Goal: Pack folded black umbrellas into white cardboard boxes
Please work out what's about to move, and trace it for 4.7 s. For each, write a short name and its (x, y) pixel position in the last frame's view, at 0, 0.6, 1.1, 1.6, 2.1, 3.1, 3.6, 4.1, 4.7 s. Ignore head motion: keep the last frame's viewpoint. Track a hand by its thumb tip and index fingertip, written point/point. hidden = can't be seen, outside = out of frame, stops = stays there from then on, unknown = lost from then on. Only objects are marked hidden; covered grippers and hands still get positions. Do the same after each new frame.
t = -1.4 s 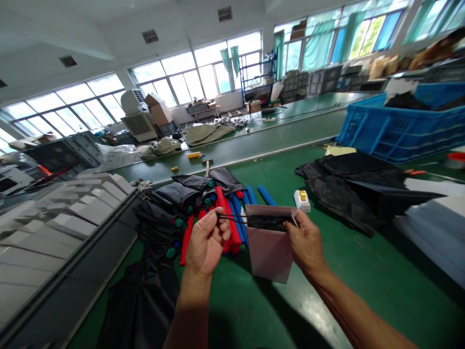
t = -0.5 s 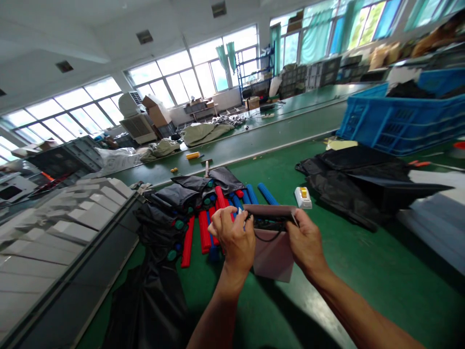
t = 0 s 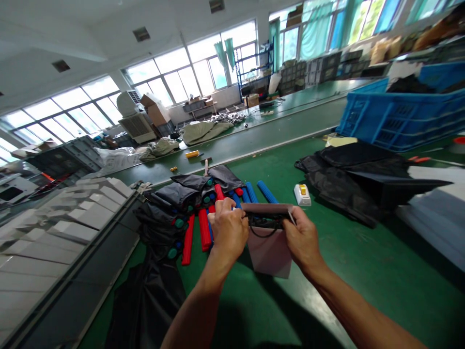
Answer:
black drawstring umbrella bag: (266, 221) (268, 219) (268, 216) (271, 211) (264, 215) stops
left hand: (243, 217)/(245, 221) (248, 210)/(246, 218) (246, 210)/(247, 217) (250, 207)/(251, 206) (234, 218)/(247, 214) (243, 213)/(240, 213) (247, 209)/(240, 214) (248, 213)/(247, 217) (242, 208)/(241, 217)
right hand: (285, 219)/(279, 215) (285, 218)/(280, 214) (285, 216)/(281, 213) (284, 214)/(279, 204) (282, 214)/(277, 208) stops

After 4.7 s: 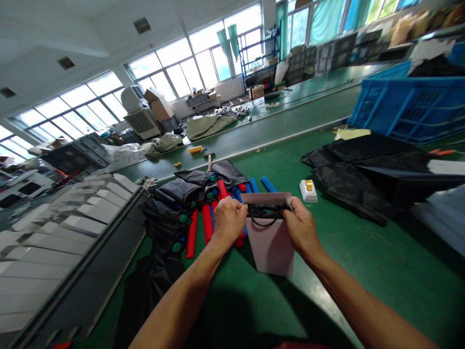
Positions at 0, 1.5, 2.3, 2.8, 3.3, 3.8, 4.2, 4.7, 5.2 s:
white cardboard box: (271, 239) (272, 251) (266, 248) (266, 245) (269, 247) (278, 245) (279, 244) (278, 240) (268, 241)
black drawstring umbrella bag: (267, 211) (269, 219) (264, 217) (262, 219) (264, 220) (279, 217) (278, 218) (268, 218) (260, 218)
left hand: (244, 205)/(243, 214) (258, 230)/(246, 221) (238, 218)/(241, 209) (238, 221)/(241, 210) (249, 234)/(234, 220) (280, 224)/(280, 226) (275, 215)/(276, 221) (275, 217)/(276, 215) (250, 237)/(249, 223)
right hand: (284, 209)/(280, 208) (293, 217)/(282, 204) (286, 225)/(285, 199) (276, 205)/(281, 205) (280, 210)/(282, 206) (300, 209)/(285, 209) (282, 213)/(275, 207) (277, 212)/(272, 206) (275, 207)/(272, 206)

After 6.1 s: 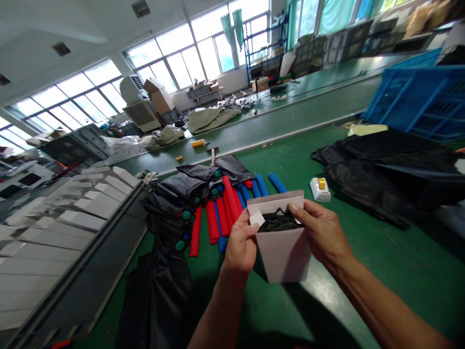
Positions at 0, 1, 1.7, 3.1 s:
white cardboard box: (282, 246) (288, 251) (289, 250) (276, 233)
left hand: (260, 226)/(261, 205) (262, 229)/(263, 221) (281, 246)/(278, 229) (266, 228)/(270, 224)
right hand: (291, 206)/(287, 200) (296, 223)/(294, 214) (298, 226)/(296, 224) (282, 222)/(275, 217)

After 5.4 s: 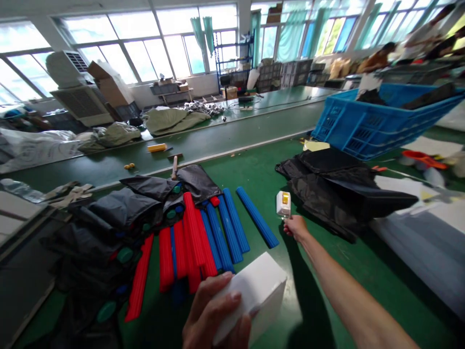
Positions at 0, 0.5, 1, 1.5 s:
white cardboard box: (256, 299) (262, 334) outside outside
left hand: (239, 310)/(236, 302) outside/(254, 348) outside outside/(284, 344)
right hand: (282, 213)/(283, 219) (291, 329)/outside outside outside

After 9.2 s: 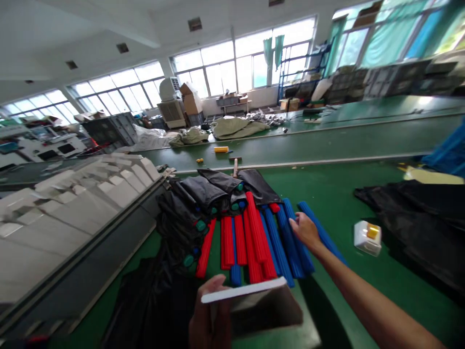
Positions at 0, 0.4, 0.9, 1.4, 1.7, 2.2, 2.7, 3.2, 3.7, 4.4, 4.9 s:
white cardboard box: (253, 308) (222, 311) (267, 298) (261, 299) (261, 299) (261, 299) (261, 299) (261, 299) (288, 306) (218, 263) (218, 263)
black drawstring umbrella bag: (177, 243) (177, 243) (177, 243) (166, 244) (171, 270) hidden outside outside outside outside outside
left hand: (224, 293)/(221, 281) (202, 278)/(212, 274) (200, 254)/(192, 239) (166, 249)/(173, 248) (165, 231)/(173, 230) outside outside outside (296, 341)/(286, 330) outside outside
right hand: (293, 220)/(297, 215) (263, 240)/(249, 252) (277, 269)/(279, 271) (289, 264)/(302, 254) (242, 320)/(254, 259) outside outside outside outside outside outside

